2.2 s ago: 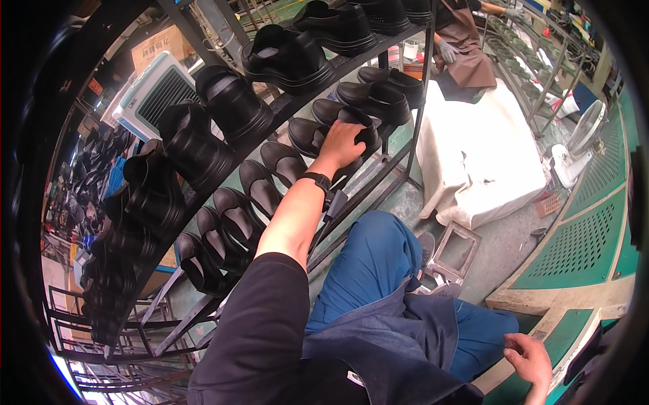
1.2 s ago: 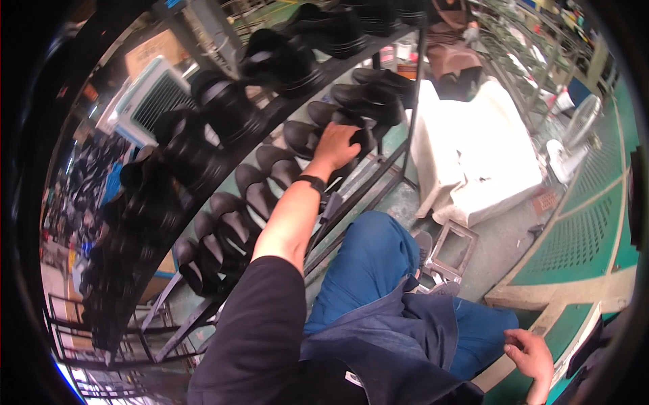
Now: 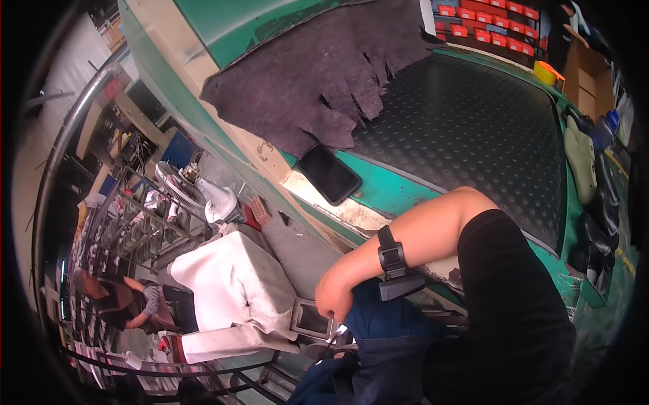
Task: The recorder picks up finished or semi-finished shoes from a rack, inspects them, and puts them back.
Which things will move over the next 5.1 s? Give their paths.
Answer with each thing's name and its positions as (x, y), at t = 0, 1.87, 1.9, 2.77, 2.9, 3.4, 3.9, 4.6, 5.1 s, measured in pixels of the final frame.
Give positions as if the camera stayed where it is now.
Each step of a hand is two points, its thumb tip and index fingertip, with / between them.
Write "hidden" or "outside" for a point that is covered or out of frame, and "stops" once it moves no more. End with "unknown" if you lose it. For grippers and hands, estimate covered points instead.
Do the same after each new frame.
left hand: outside (291, 395)/(291, 392) (291, 395)/(292, 392) (289, 388)/(285, 384) stops
right hand: (341, 323)/(337, 315) (353, 314)/(345, 306) (352, 313)/(345, 306) (350, 306)/(342, 298) (351, 305)/(343, 296) (352, 304)/(341, 295) (348, 306)/(337, 302) (349, 288)/(339, 289) (348, 298)/(337, 296)

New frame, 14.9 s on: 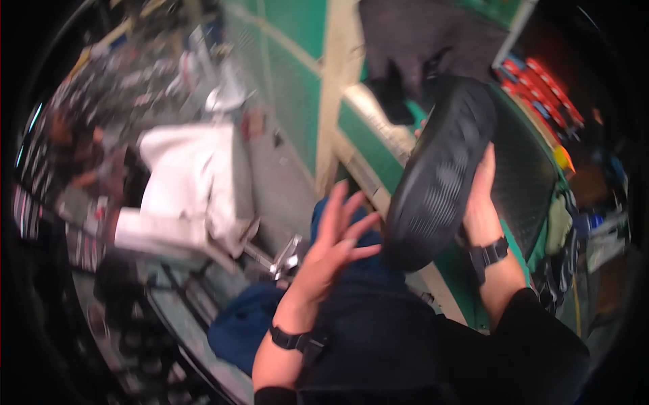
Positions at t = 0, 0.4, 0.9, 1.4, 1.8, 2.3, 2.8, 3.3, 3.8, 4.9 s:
black leather slip-on shoe: (441, 172) (305, 288) (306, 293) (307, 290) (305, 299) (288, 303) (289, 304) (286, 299) (293, 312) outside
left hand: (344, 246)/(341, 193) (286, 286)/(302, 275) (273, 259)/(264, 256) (279, 258)/(277, 256) (281, 267)/(277, 258) (245, 270)/(265, 265) (262, 275)/(276, 266) (266, 300)/(288, 289) (274, 331)/(297, 314) outside
right hand: (480, 128)/(443, 119) (301, 222)/(297, 233) (286, 228)/(285, 240) (297, 228)/(291, 239) (290, 246)/(283, 257) (265, 260)/(264, 276) (266, 277)/(263, 282) (259, 239)/(252, 256) (258, 248)/(257, 257) (291, 385)/(293, 389)

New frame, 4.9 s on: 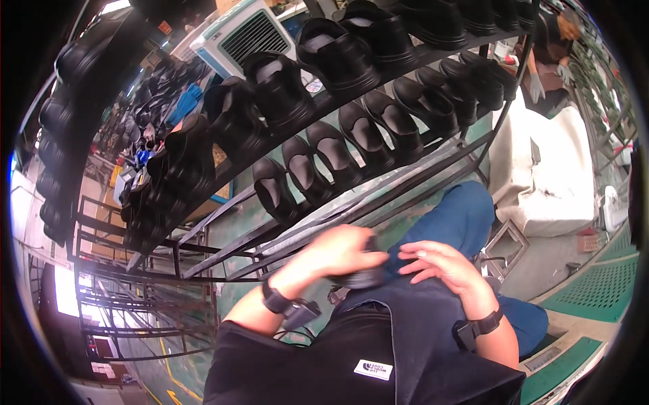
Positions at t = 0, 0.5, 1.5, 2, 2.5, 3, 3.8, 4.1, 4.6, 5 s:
black leather slip-on shoe: (357, 265) (253, 204) stops
black leather slip-on shoe: hidden hidden hidden hidden hidden (512, 337) (478, 289) (478, 282) (472, 289) (471, 286)
left hand: (383, 258)/(365, 248) (276, 228)/(269, 210) (481, 207)/(485, 201) (503, 225)/(506, 221) (523, 269)/(526, 272) (494, 343)/(541, 299) (502, 262)/(504, 277) (505, 256)/(498, 266) (525, 239)/(519, 252) (522, 255)/(520, 266)
right hand: (420, 252)/(406, 248) (452, 233)/(441, 233) unknown

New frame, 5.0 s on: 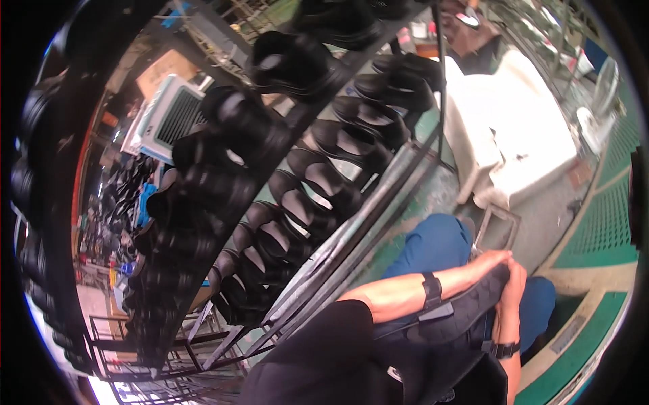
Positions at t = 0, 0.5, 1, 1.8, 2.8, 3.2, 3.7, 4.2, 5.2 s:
black leather slip-on shoe: (461, 306) (483, 299) (499, 320) (398, 296) (217, 311) hidden hidden hidden hidden
left hand: (508, 254)/(510, 266) (486, 271)/(493, 278) (475, 332)/(497, 275) (402, 350)/(392, 316) (312, 341)/(311, 346) (408, 245)/(414, 233) (459, 236)/(457, 224) (461, 232)/(464, 220) (479, 245)/(481, 237)
right hand: (514, 261)/(507, 259) (541, 241)/(525, 243) (523, 277)/(509, 273) (430, 286)/(399, 280) (483, 241)/(469, 231) unknown

